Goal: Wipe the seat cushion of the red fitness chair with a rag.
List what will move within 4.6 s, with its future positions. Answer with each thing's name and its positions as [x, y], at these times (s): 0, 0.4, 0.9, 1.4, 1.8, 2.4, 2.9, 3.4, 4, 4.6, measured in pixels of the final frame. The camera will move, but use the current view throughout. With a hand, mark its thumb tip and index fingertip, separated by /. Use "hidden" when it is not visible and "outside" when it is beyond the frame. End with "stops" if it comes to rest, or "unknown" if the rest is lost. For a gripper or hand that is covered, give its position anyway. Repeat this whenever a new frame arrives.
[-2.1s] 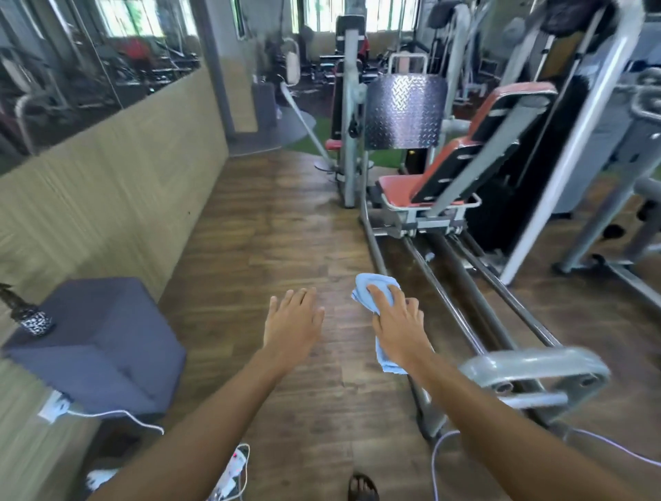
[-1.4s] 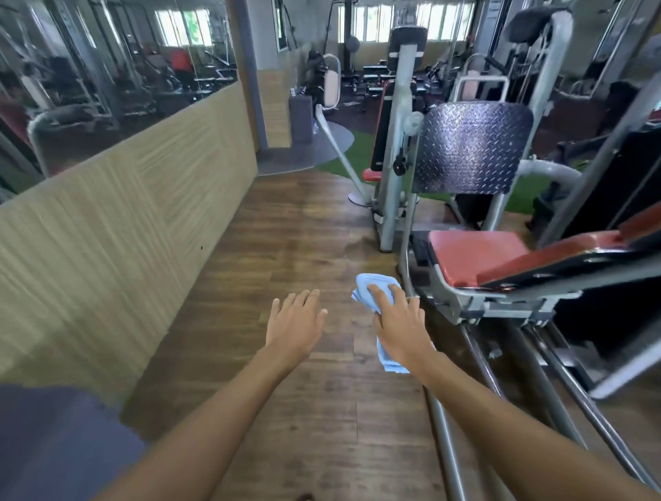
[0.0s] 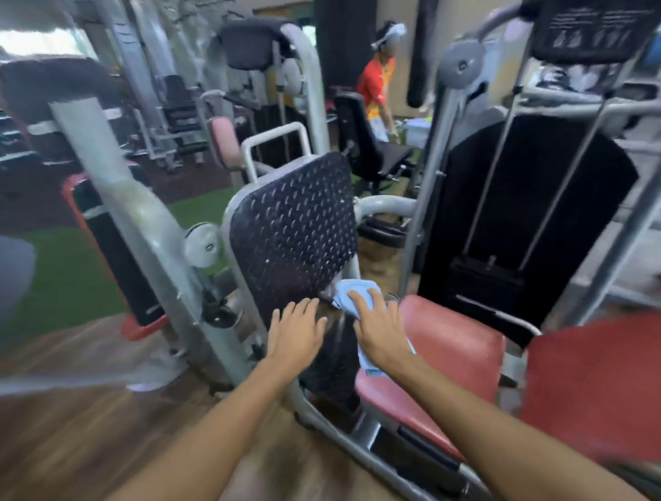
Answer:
light blue rag: [370, 322] [416, 323] [464, 378] [466, 412] [476, 375] [489, 338] [475, 387] [483, 335] [446, 323] [436, 367]
left hand: [322, 315]/[314, 296] [376, 298]/[374, 287] [425, 338]/[426, 329] [436, 360]/[437, 348] [430, 359]/[432, 346] [430, 359]/[431, 346] [431, 352]/[432, 342] [422, 321]/[418, 309] [418, 318]/[419, 309] [414, 337]/[416, 327]
right hand: [363, 318]/[352, 292] [412, 315]/[411, 291] [457, 378]/[459, 354] [453, 409]/[462, 394] [464, 368]/[473, 361] [479, 334]/[486, 326] [466, 374]/[476, 368] [473, 325]/[485, 322] [437, 324]/[437, 315] [426, 370]/[425, 359]

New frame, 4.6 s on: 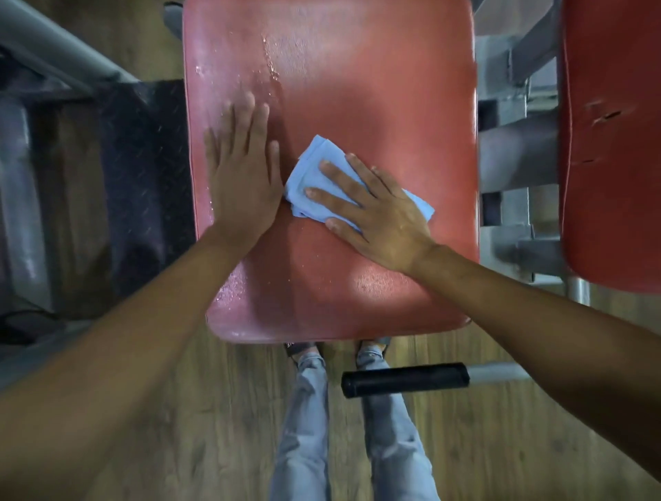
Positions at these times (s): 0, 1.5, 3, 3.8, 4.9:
light blue rag: [349, 192] [295, 266] [242, 26] [313, 217] [315, 205]
left hand: [267, 142]/[256, 105] [322, 244]/[300, 210] outside [355, 193]/[330, 156] [241, 191]/[225, 155]
right hand: [332, 212]/[318, 184] [365, 225]/[370, 190] [352, 85]/[365, 52] [400, 147]/[402, 125] [284, 227]/[289, 180]

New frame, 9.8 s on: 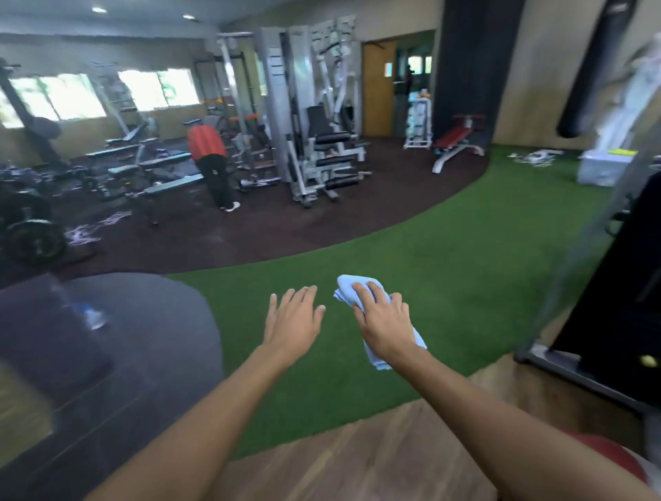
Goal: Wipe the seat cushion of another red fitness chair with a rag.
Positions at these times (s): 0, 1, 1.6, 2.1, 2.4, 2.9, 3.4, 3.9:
light blue rag: [376, 318] [626, 350] [603, 444] [607, 476] outside [564, 472] outside [572, 476]
left hand: [321, 305]/[312, 284] [590, 312]/[601, 306] [623, 418]/[649, 432] [613, 464]/[639, 473] [615, 465]/[638, 473] [612, 461]/[634, 470] stops
right hand: [358, 303]/[358, 286] [620, 336]/[644, 335] [605, 438]/[636, 450] [614, 465]/[633, 483] outside [562, 457]/[578, 478] outside [580, 465]/[600, 487]

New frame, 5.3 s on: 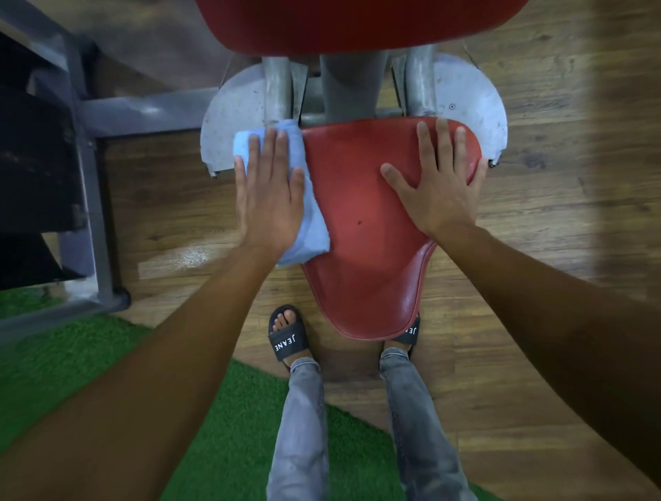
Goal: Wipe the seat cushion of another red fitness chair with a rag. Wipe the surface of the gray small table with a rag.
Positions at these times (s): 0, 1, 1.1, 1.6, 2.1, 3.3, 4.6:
light blue rag: [279, 192] [289, 161] [290, 160] [381, 278] [431, 185] [429, 174] hidden
left hand: [298, 173]/[282, 140] [313, 134]/[283, 103] [316, 137]/[283, 105] [422, 266]/[394, 223] [471, 168]/[445, 129] [335, 185]/[319, 150] unknown
right hand: [389, 165]/[428, 124] [400, 167]/[439, 132] [400, 166]/[439, 131] [433, 150]/[431, 128] [502, 160]/[490, 147] [405, 179]/[421, 142] unknown

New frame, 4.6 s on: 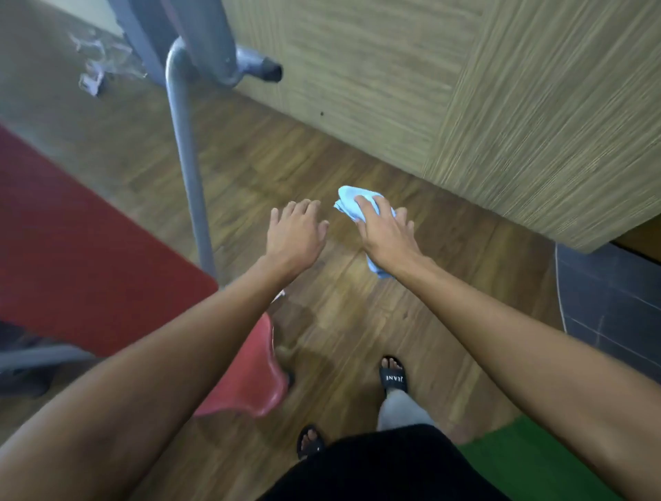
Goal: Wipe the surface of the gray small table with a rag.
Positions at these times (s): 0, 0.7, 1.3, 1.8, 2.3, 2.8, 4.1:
light blue rag: [370, 227] [472, 24] outside outside outside outside outside
left hand: [328, 218]/[320, 201] [425, 16]/[413, 9] outside outside outside outside outside
right hand: [366, 212]/[363, 197] [466, 7]/outside outside outside outside outside outside

